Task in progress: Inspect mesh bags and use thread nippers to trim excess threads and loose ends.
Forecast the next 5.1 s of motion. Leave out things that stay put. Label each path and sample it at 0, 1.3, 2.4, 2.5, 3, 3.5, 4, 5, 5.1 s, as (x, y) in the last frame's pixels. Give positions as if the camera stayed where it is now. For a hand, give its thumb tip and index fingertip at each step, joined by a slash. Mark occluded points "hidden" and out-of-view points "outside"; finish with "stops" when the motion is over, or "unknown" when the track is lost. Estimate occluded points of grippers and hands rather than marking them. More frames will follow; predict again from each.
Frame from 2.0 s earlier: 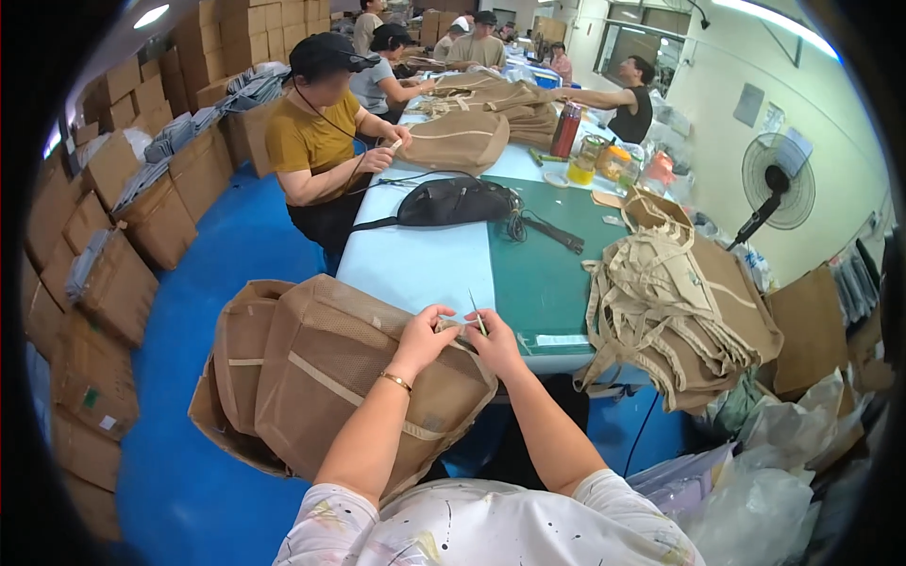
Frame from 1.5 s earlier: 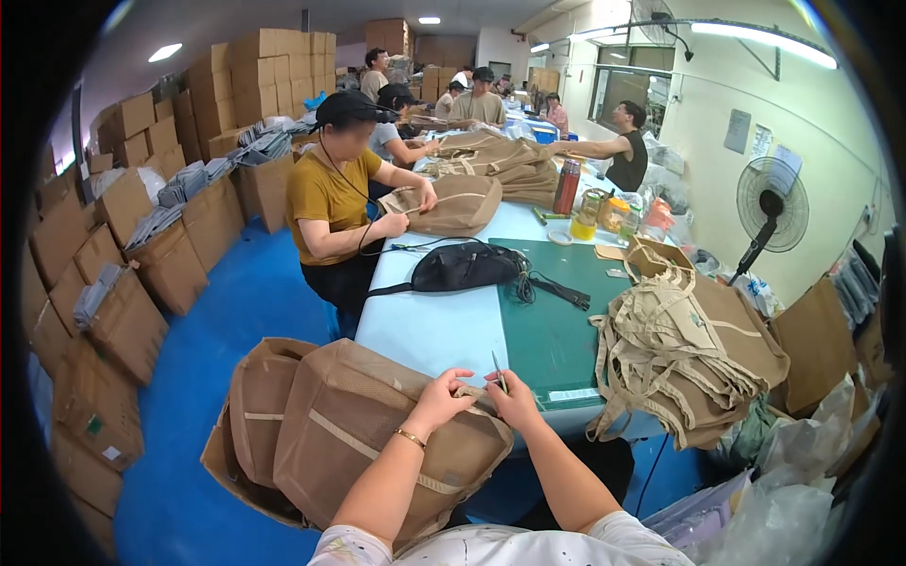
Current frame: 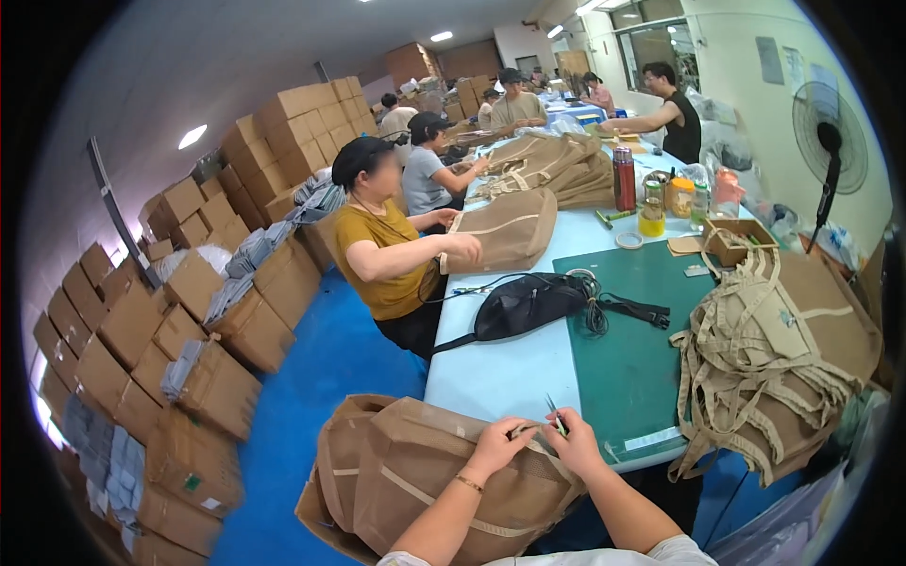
blue and green thread nippers: (558, 420) (582, 423) (580, 434) (580, 434) (581, 436) (582, 438) (585, 437) (582, 440) (577, 440)
left hand: (533, 433)/(532, 424) (533, 414)/(535, 418) outside outside outside outside outside outside/(482, 556) outside/(472, 558)
right hand: (546, 427)/(553, 417) (567, 418)/(568, 415) (563, 436)/(567, 438) (564, 436)/(568, 438) (566, 438)/(569, 439) stops

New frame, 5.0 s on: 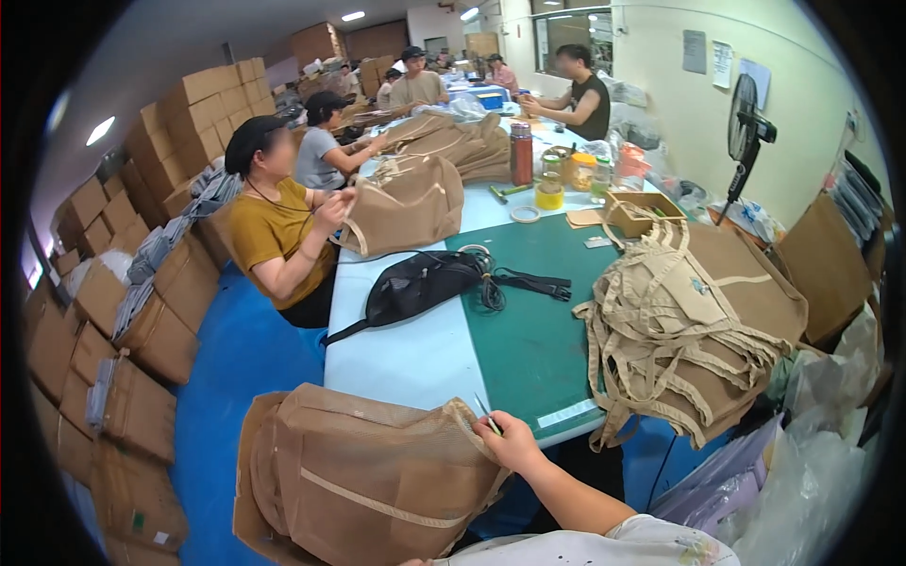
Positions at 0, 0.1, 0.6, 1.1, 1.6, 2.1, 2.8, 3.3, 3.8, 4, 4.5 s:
brown mesh bag with beige trim: (385, 474) (384, 475) (375, 457) (380, 459) (371, 471) (369, 468) (387, 478) stops
blue and green thread nippers: (491, 422) (486, 423) (490, 414) (494, 406) (522, 368) (522, 368) (522, 368) (522, 368) (522, 368) (520, 365) (489, 419)
left hand: (426, 565)/(421, 549) (418, 563)/(411, 554) (499, 436)/(517, 401) (461, 418)/(441, 397) (449, 415)/(437, 409) (451, 411)/(441, 404) (428, 401)/(428, 399) (428, 403)/(428, 396) (439, 411)/(439, 397) (447, 416)/(441, 398) (439, 412)/(441, 401)
right hand: (474, 425)/(479, 425) (470, 428)/(474, 427) (479, 416)/(479, 413) (475, 413)/(481, 415) (526, 436)/(525, 420) (584, 539)/(577, 542) (512, 484)/(510, 479) (451, 404)/(454, 388) (462, 405)/(466, 390) (522, 371)/(524, 352) (484, 418)/(488, 397)

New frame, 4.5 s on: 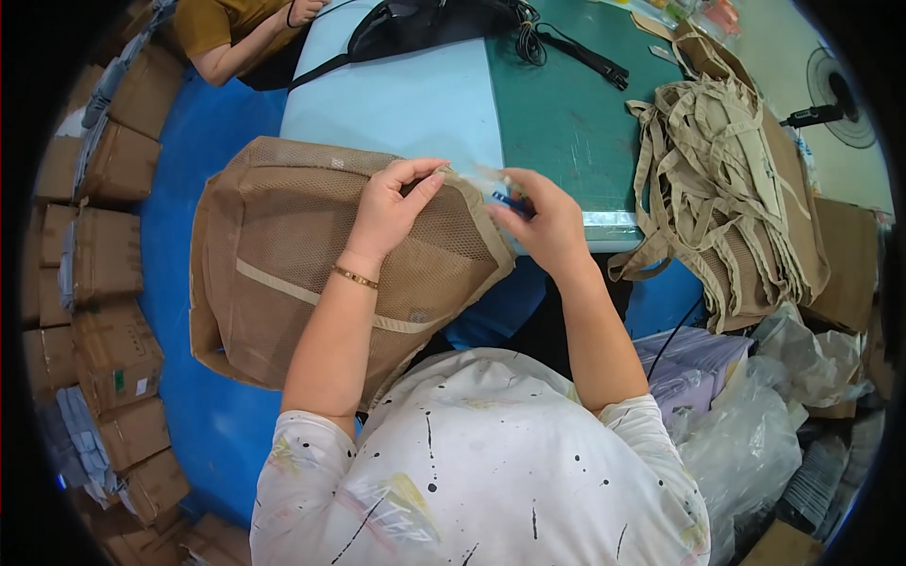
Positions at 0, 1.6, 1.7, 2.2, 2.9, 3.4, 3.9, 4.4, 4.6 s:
blue and green thread nippers: (510, 201) (489, 195) (490, 195) (492, 194) (526, 198) (544, 248) (516, 218) (517, 233) (499, 234)
left hand: (439, 179)/(443, 165) (437, 176)/(446, 173) (437, 176)/(445, 174) (437, 177)/(446, 174) (404, 155)/(418, 158) (437, 202)/(441, 185) (438, 250)/(447, 228) (441, 213)/(450, 195) (439, 214)/(444, 201)
right hand: (499, 199)/(510, 172) (484, 202)/(486, 172) (484, 202)/(487, 173) (485, 201)/(487, 173) (511, 206)/(517, 203) (514, 255)/(531, 244) (505, 230)/(521, 200) (509, 244)/(521, 212) (493, 240)/(503, 207)

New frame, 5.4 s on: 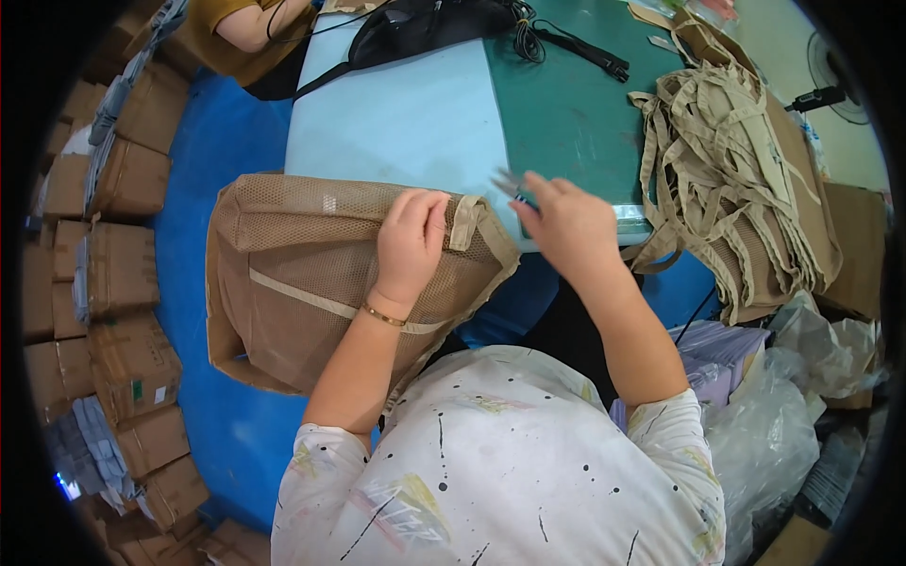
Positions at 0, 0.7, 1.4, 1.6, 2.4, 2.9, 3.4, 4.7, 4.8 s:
brown mesh bag with beige trim: (357, 277) (362, 269) (368, 276) (369, 267) (365, 282) (348, 295) (348, 294) (384, 293) (385, 294)
blue and green thread nippers: (521, 194) (594, 154) stops
left hand: (442, 206)/(442, 199) (482, 303)/(492, 289) (452, 162)/(434, 163) (439, 145)/(417, 151) (363, 169)/(361, 168) (431, 203)/(384, 150) (387, 230)/(387, 209) (375, 204)/(393, 182) (375, 205)/(391, 181)
right hand: (520, 206)/(531, 182) (522, 194)/(526, 173) (501, 295)/(516, 259) (494, 284)/(498, 279) (478, 276)/(481, 268) (449, 320)/(449, 283) (458, 283)/(453, 253) (441, 222)/(422, 234) (441, 219)/(423, 236)

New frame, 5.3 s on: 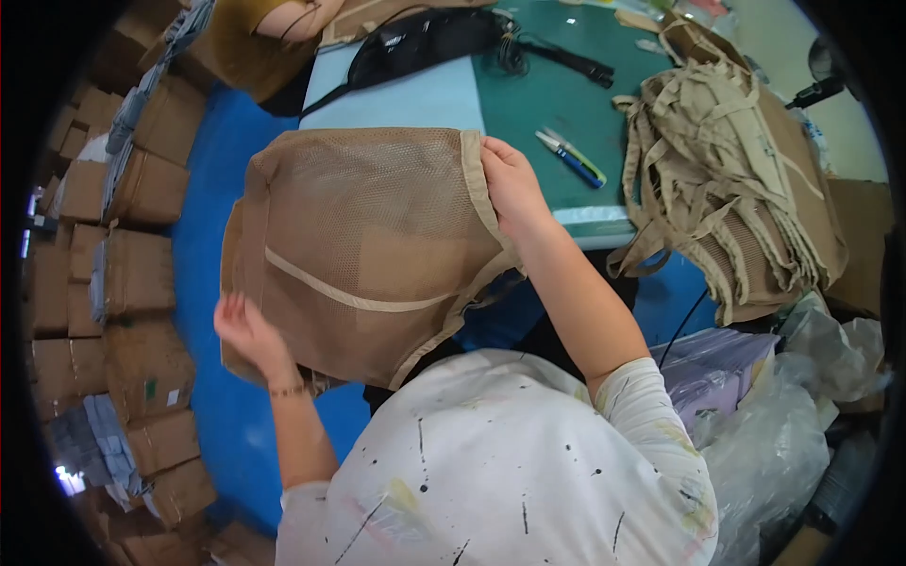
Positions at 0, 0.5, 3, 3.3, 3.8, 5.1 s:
brown mesh bag with beige trim: (371, 252) (365, 203) (324, 241) (313, 250) (322, 235) (306, 225)
left hand: (245, 301)/(225, 296) (352, 354)/(357, 329) (369, 293)/(383, 277) (381, 292)/(401, 278) (342, 355)/(331, 344) (381, 222)/(381, 209)
right hand: (470, 145)/(451, 145) (478, 90)/(462, 89) (524, 142)/(522, 125) (403, 180)/(401, 149) (389, 257)/(377, 219) (388, 222)/(386, 190)

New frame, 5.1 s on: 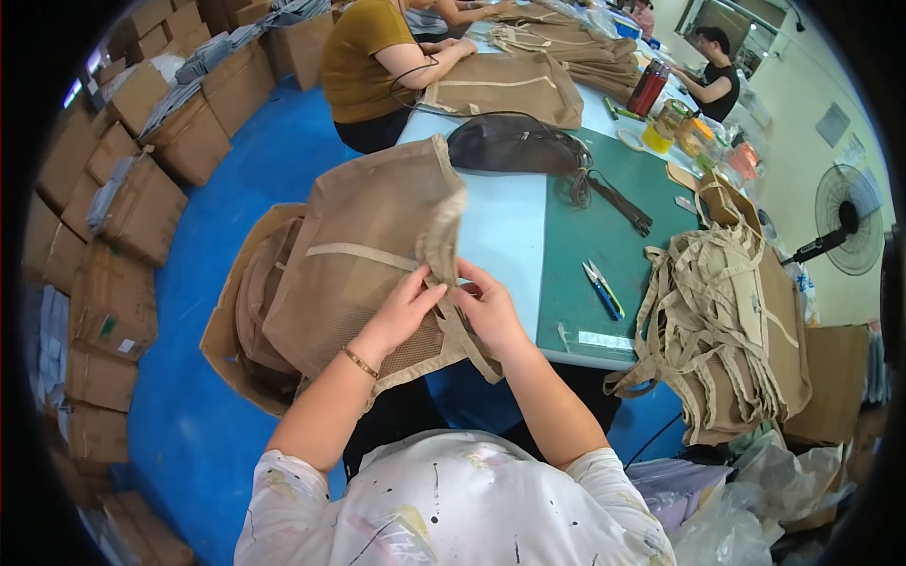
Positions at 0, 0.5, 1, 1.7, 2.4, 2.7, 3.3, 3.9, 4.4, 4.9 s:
brown mesh bag with beige trim: (371, 262) (347, 280) (346, 280) (362, 277) (328, 316) (433, 296) (453, 295) stops
left hand: (442, 289)/(440, 277) (387, 285)/(396, 278) (387, 289)/(397, 283) (402, 333)/(404, 311) (330, 185)/(344, 182) (484, 246)/(483, 246) (514, 315)/(528, 292) (539, 325)/(540, 310) (539, 315)/(543, 291) (535, 322)/(545, 300)
right hand: (447, 291)/(451, 263) (435, 317)/(424, 305) (469, 301)/(463, 294) (439, 295)/(440, 251) (395, 364)/(411, 368) (512, 322)/(524, 333) (587, 301)/(591, 308) (601, 282)/(613, 266) (617, 287)/(617, 288) (612, 285)/(616, 281)

